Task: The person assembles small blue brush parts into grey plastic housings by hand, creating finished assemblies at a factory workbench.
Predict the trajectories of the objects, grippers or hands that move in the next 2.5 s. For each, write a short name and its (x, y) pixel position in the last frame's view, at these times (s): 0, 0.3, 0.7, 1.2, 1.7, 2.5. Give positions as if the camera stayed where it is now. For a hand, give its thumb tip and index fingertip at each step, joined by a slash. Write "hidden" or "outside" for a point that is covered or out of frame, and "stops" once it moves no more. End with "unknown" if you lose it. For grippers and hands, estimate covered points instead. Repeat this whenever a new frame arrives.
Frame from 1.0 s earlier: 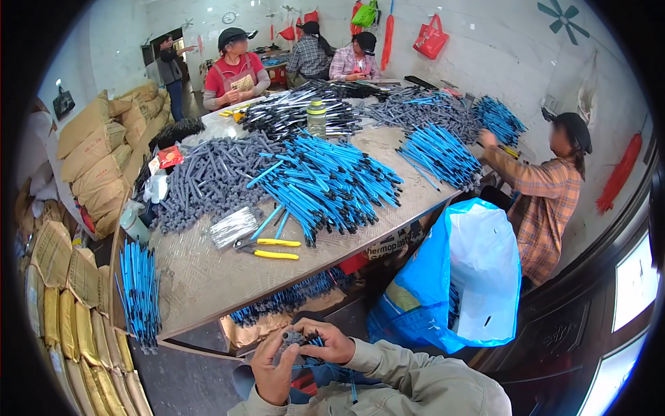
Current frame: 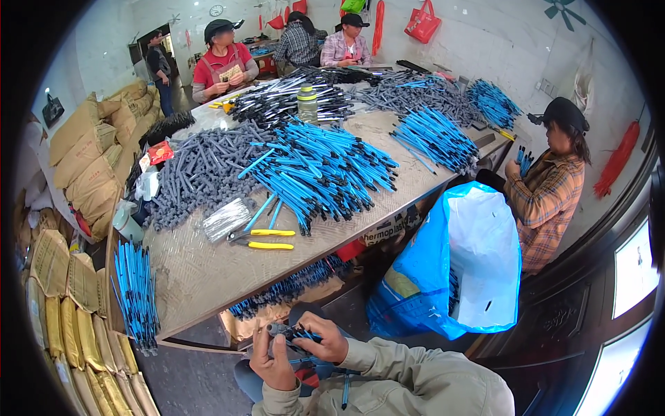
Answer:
grey plastic housing: (279, 332) (277, 330) (278, 331) (283, 321) (280, 336) (264, 332)
bunch of blue rods with black tips: (310, 347) (307, 348) (309, 349) (311, 337) (309, 350) (295, 343)
right hand: (297, 343)/(300, 334) (296, 340)/(293, 329) (296, 337)/(288, 327) (303, 337)/(297, 321) (301, 350)/(294, 335) (299, 344)/(292, 329)

